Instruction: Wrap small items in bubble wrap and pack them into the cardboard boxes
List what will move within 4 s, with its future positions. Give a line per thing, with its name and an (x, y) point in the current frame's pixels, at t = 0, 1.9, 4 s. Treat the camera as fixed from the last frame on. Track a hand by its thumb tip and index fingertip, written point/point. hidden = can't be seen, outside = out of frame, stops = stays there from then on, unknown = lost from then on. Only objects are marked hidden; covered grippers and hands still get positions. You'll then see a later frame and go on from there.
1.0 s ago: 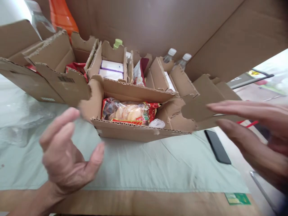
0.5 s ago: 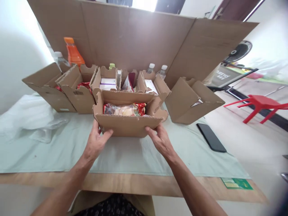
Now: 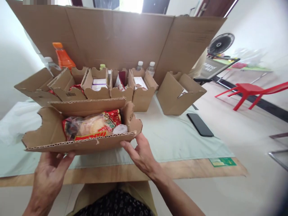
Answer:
cardboard box with red and clear snack bag: (86, 129) (158, 96) (158, 96)
cardboard box with white product carton: (142, 90) (142, 90) (175, 147)
left hand: (72, 149)/(64, 137) (136, 141)/(135, 128) (132, 145)/(137, 126)
right hand: (124, 141)/(125, 127) (160, 124)/(174, 114) (226, 196)/(251, 175)

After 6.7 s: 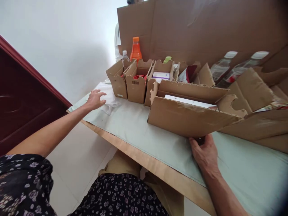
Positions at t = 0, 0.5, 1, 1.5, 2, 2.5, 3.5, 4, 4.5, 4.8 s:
small bubble wrap sheet: (104, 96) (104, 90) (124, 138) (153, 164) (166, 147) (165, 146) (168, 159) (166, 158) (168, 156) (170, 157)
left hand: (106, 99)/(106, 94) (99, 80)/(99, 81) (134, 128)/(127, 131) (151, 165)/(150, 158) (147, 132)/(151, 124) (150, 154)/(156, 146) (148, 149)/(165, 151) (149, 164)/(158, 157) (149, 163)/(156, 153) (150, 166)/(157, 168)
right hand: (190, 137)/(195, 134) (190, 136)/(196, 135) (189, 164)/(209, 144) (186, 166)/(182, 161) (209, 162)/(216, 157) (185, 169)/(180, 159) (152, 181)/(148, 177) (166, 176)/(168, 166) (164, 183)/(163, 175) (170, 177)/(168, 171)

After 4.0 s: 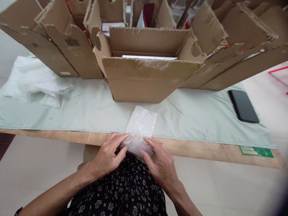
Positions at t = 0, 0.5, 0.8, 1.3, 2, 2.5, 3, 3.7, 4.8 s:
cardboard box with white product carton: (146, 69) (146, 69) (146, 69) (146, 69) (146, 69) (146, 69) (147, 68) (150, 69) (142, 98)
small bubble wrap sheet: (140, 131) (142, 128) (144, 127) (144, 126) (138, 130) (144, 138) (130, 22) hidden (200, 106)
left hand: (126, 143)/(132, 134) (126, 142)/(130, 131) (127, 145)/(133, 144) (135, 136)/(137, 129) (135, 136)/(137, 127) (138, 145)/(148, 138) (112, 76)/(113, 64) (115, 92)/(110, 74) (117, 132)/(105, 112)
right hand: (142, 147)/(143, 137) (143, 153)/(140, 147) (147, 145)/(143, 141) (149, 140)/(145, 135) (148, 135)/(144, 131) (151, 138)/(152, 136) (140, 19)/(133, 25) (213, 30)/(202, 24) (176, 116)/(182, 103)

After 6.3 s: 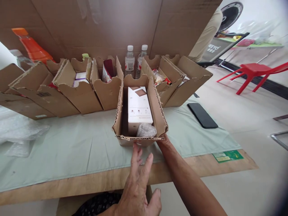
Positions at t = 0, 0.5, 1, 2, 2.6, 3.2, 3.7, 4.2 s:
cardboard box with white product carton: (140, 113) (145, 112) (141, 102) (138, 85) (130, 77) stops
cardboard box with maroon and white pouch: (107, 84) (107, 84) (107, 84) (107, 84) (107, 84) (103, 83) (126, 143) (123, 133)
left hand: (150, 187)/(152, 156) (130, 141)/(126, 123) (129, 128)/(127, 117) (127, 108)/(124, 102) (122, 125)/(123, 116) (91, 123)/(92, 119) (88, 125)/(91, 122) (87, 148)/(91, 138)

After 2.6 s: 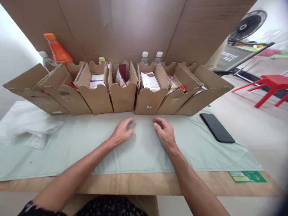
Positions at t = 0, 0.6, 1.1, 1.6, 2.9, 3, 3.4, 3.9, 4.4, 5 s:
cardboard box with maroon and white pouch: (122, 88) (119, 88) (142, 151) (138, 139) (134, 117) stops
larger bubble wrap sheet: hidden hidden hidden hidden (30, 127) (30, 126) (20, 153) outside (70, 187) (114, 157)
left hand: (132, 129)/(133, 120) (103, 124)/(103, 121) (100, 126)/(102, 123) (99, 150)/(102, 140) (45, 137)/(52, 134) (44, 134)/(51, 129) outside outside/(22, 167) (27, 165)/(28, 158) (81, 173)/(87, 166)
right hand: (153, 122)/(152, 118) (123, 95)/(119, 96) (202, 190)/(209, 167) (155, 167)/(158, 139) (146, 135)/(153, 134) (145, 136)/(154, 135) (150, 142)/(158, 132) outside (94, 213)/(97, 199) (147, 153)/(146, 149)

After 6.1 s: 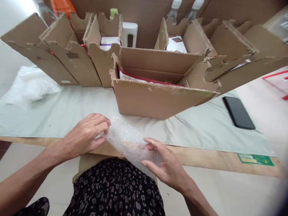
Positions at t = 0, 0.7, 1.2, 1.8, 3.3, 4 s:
larger bubble wrap sheet: (133, 144) (126, 157) (128, 140) (128, 139) (98, 117) (96, 119)
left hand: (105, 129)/(105, 135) (94, 155)/(98, 157) (102, 134)/(101, 121) (101, 131)/(98, 130) (95, 135)/(96, 124) (98, 143)/(96, 132)
right hand: (144, 156)/(145, 141) (152, 165)/(151, 169) (155, 146)/(157, 138) (152, 137)/(155, 135) (114, 136)/(115, 126) (111, 136)/(105, 136)

